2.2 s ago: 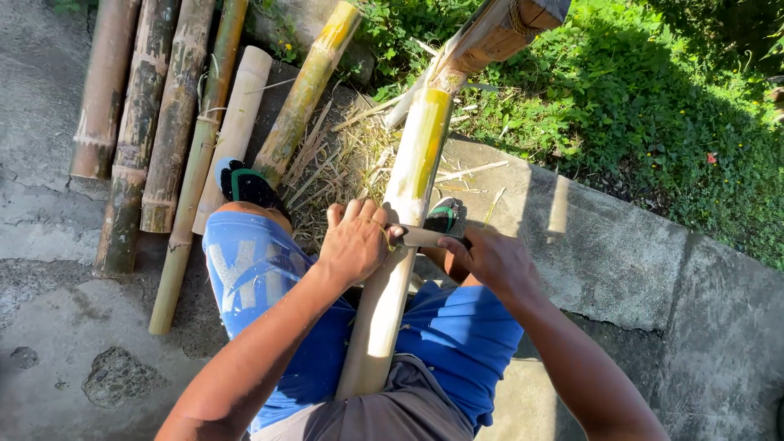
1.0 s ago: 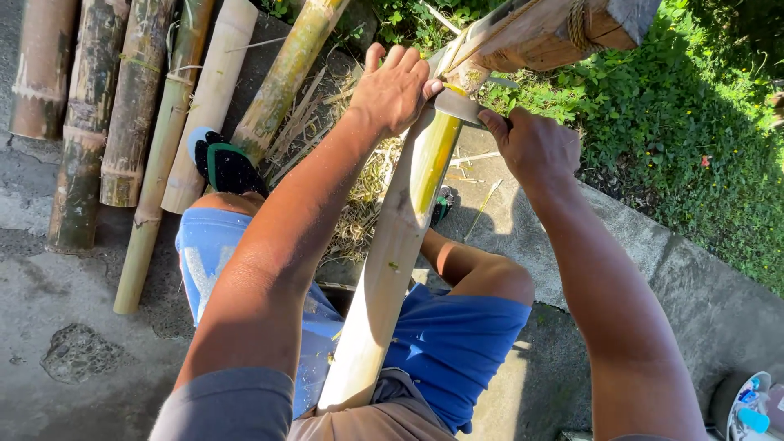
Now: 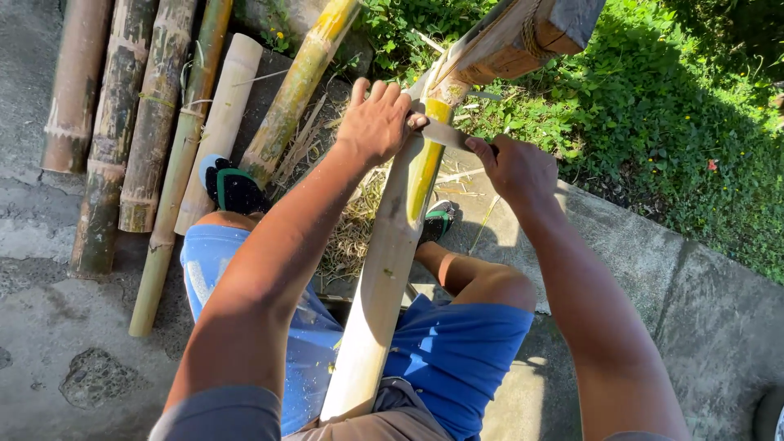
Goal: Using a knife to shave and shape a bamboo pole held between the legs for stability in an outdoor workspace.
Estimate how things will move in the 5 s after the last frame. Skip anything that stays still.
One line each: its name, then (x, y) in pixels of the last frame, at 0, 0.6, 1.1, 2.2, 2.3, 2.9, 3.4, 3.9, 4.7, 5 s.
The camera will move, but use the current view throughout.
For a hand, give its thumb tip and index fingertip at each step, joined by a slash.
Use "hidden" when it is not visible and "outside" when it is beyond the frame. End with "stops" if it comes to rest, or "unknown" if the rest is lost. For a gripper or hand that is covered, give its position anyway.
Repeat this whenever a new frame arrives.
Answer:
large knife: (448, 136) (450, 126) (419, 233) (441, 121) (441, 121) (438, 144) (437, 144) (439, 130) (429, 196) (440, 157)
left hand: (423, 115)/(401, 105) (424, 104)/(404, 98) (388, 224)/(372, 216) (423, 96)/(400, 83) (422, 96)/(400, 85) (418, 117)/(401, 100) (417, 117)/(396, 104) (423, 101)/(398, 88) (415, 171)/(392, 160) (426, 127)/(403, 116)
right hand: (468, 144)/(495, 161) (469, 133)/(500, 150) (443, 240)/(471, 247) (454, 133)/(469, 147) (455, 134)/(469, 148) (452, 156)/(470, 171) (452, 159)/(466, 172) (454, 146)/(467, 160) (440, 209)/(453, 220) (451, 175)/(463, 191)

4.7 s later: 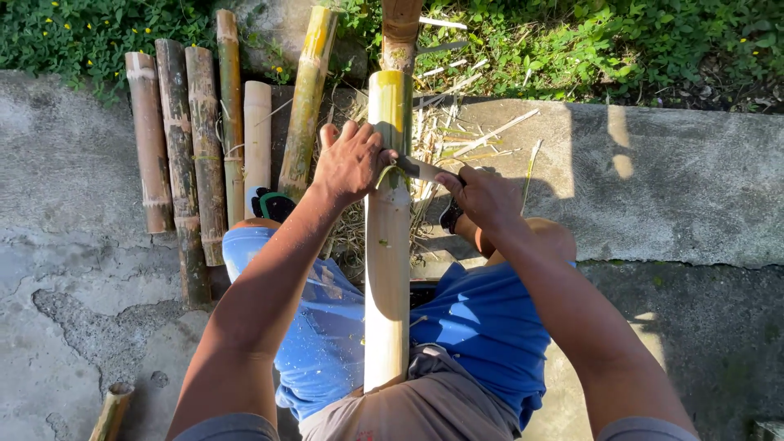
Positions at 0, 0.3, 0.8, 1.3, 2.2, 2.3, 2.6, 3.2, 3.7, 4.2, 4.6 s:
large knife: (424, 170) (422, 128) (413, 204) (413, 91) (417, 239) (416, 222) (415, 122) (413, 138) (409, 214) (409, 87) (404, 167)
left hand: (394, 152)/(376, 148) (392, 106)/(373, 103) (379, 192)/(362, 183) (378, 77)/(358, 75) (384, 226)/(367, 213) (383, 222)/(365, 217) (381, 107)/(360, 101) (378, 121)/(360, 115) (374, 209)/(356, 201) (377, 71)/(358, 73) (364, 155)/(352, 150)
right hand: (440, 180)/(466, 186) (438, 142)/(466, 153) (430, 210)/(459, 212) (430, 97)/(467, 104) (432, 237)/(451, 231) (433, 232)/(450, 222) (434, 131)/(466, 137) (430, 144)/(463, 150) (431, 221)/(458, 218) (426, 93)/(468, 97) (422, 172)/(457, 174)

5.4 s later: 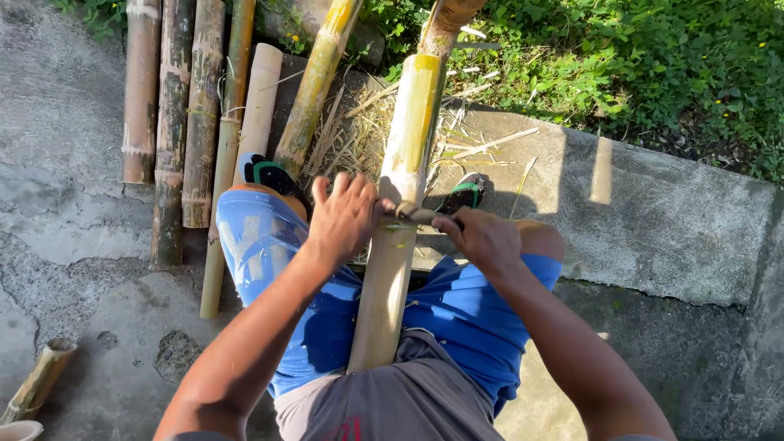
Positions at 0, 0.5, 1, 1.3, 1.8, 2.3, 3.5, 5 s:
large knife: (421, 216) (515, 218) (532, 229) (514, 232) (535, 193) (481, 108) (463, 79) (452, 91)
partly shaved bamboo pole: (397, 212) (399, 228) (399, 241) (399, 241) (406, 241) (415, 222) stops
left hand: (387, 203)/(370, 196) (422, 288)/(369, 226) (356, 204)/(327, 182) (418, 263)/(406, 234) (421, 261)/(410, 236) (398, 129)/(385, 111) (441, 56)/(417, 49) (429, 73)/(402, 68)
right hand: (435, 223)/(458, 228) (507, 242)/(486, 259) (516, 254)/(493, 268) (515, 253)/(487, 266) (534, 241)/(507, 257) (508, 135)/(518, 156) (479, 86)/(515, 102) (470, 96)/(504, 110)

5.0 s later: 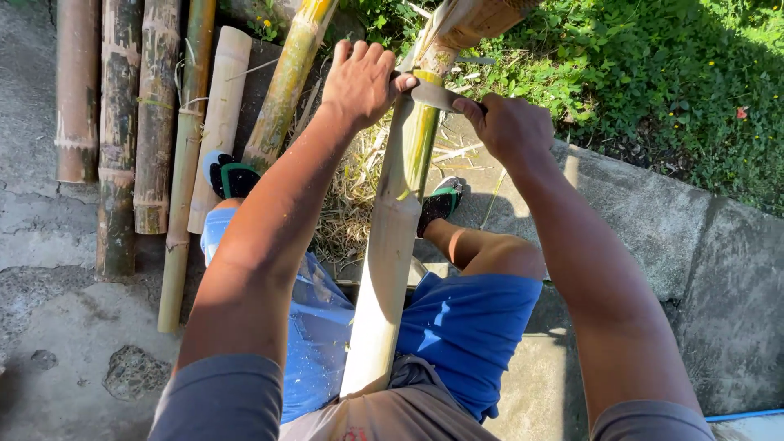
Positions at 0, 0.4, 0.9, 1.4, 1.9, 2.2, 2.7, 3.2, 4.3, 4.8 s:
large knife: (437, 97) (446, 90) (430, 176) (436, 136) (449, 87) (439, 107) (443, 96) (432, 141) (428, 96) (398, 217)
left hand: (415, 76)/(384, 66) (427, 66)/(398, 61) (408, 162)/(382, 159) (414, 115)/(389, 92) (427, 61)/(402, 51) (420, 89)/(395, 74) (421, 74)/(399, 66) (414, 118)/(389, 111) (408, 77)/(385, 75) (370, 204)/(349, 200)
right hand: (457, 105)/(487, 121) (463, 98)/(493, 114) (449, 185)/(479, 194) (454, 144)/(486, 156) (464, 95)/(496, 112) (458, 119)/(489, 129) (458, 105)/(488, 122) (450, 146)/(478, 164) (447, 101)/(486, 119) (417, 223)/(447, 230)

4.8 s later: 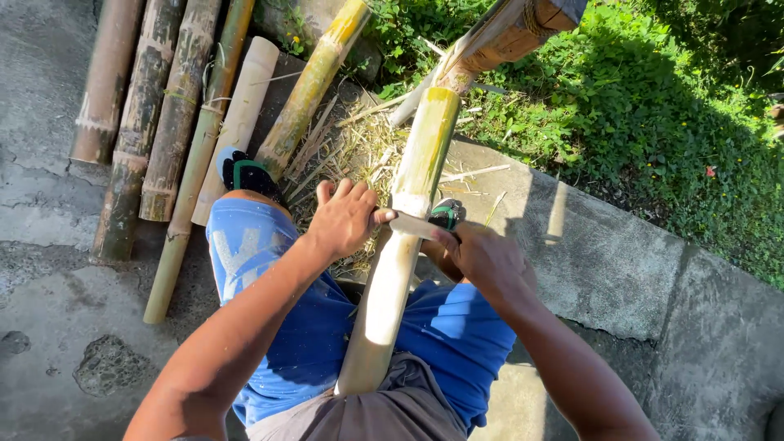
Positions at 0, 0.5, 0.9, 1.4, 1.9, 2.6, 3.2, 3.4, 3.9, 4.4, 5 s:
large knife: (418, 228) (442, 147) (450, 111) (447, 138) (429, 206) (460, 115) (462, 129) (457, 132) (440, 205) (465, 132) (465, 140)
left hand: (394, 212)/(372, 206) (429, 130)/(402, 112) (433, 88)/(408, 74) (436, 113)/(411, 100) (410, 184)/(386, 172) (446, 88)/(417, 74) (445, 96)/(423, 79) (442, 102)/(416, 86) (422, 183)/(395, 165) (451, 109)/(417, 88) (448, 109)/(424, 97)
right hand: (436, 235)/(463, 246) (457, 160)/(471, 177) (460, 123)/(475, 138) (455, 151)/(471, 168) (443, 215)/(451, 223) (476, 130)/(490, 155) (475, 143)/(487, 169) (472, 147)/(483, 178) (456, 215)/(465, 238) (483, 149)/(497, 176) (486, 155)/(500, 184)

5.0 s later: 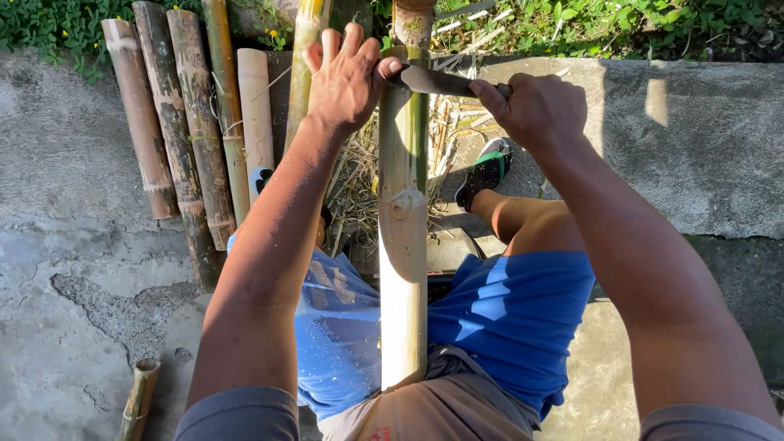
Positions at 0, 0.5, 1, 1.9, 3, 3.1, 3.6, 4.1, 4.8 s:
large knife: (442, 83) (441, 100) (442, 172) (432, 79) (419, 81) (415, 62) (414, 113) (414, 193) (422, 47)
left hand: (399, 61)/(374, 59) (398, 79)/(373, 76) (400, 155)/(377, 149) (385, 66)/(361, 61) (374, 72)/(351, 65) (372, 54)/(349, 49) (370, 110)/(357, 103) (367, 196)/(350, 188) (384, 30)/(355, 29)
right hand: (473, 89)/(516, 111) (472, 107)/(512, 128) (472, 179)/(507, 192) (462, 86)/(523, 104) (449, 81)/(509, 96) (446, 61)/(510, 74) (445, 115)/(510, 127) (447, 200)/(486, 199) (447, 58)/(484, 74)

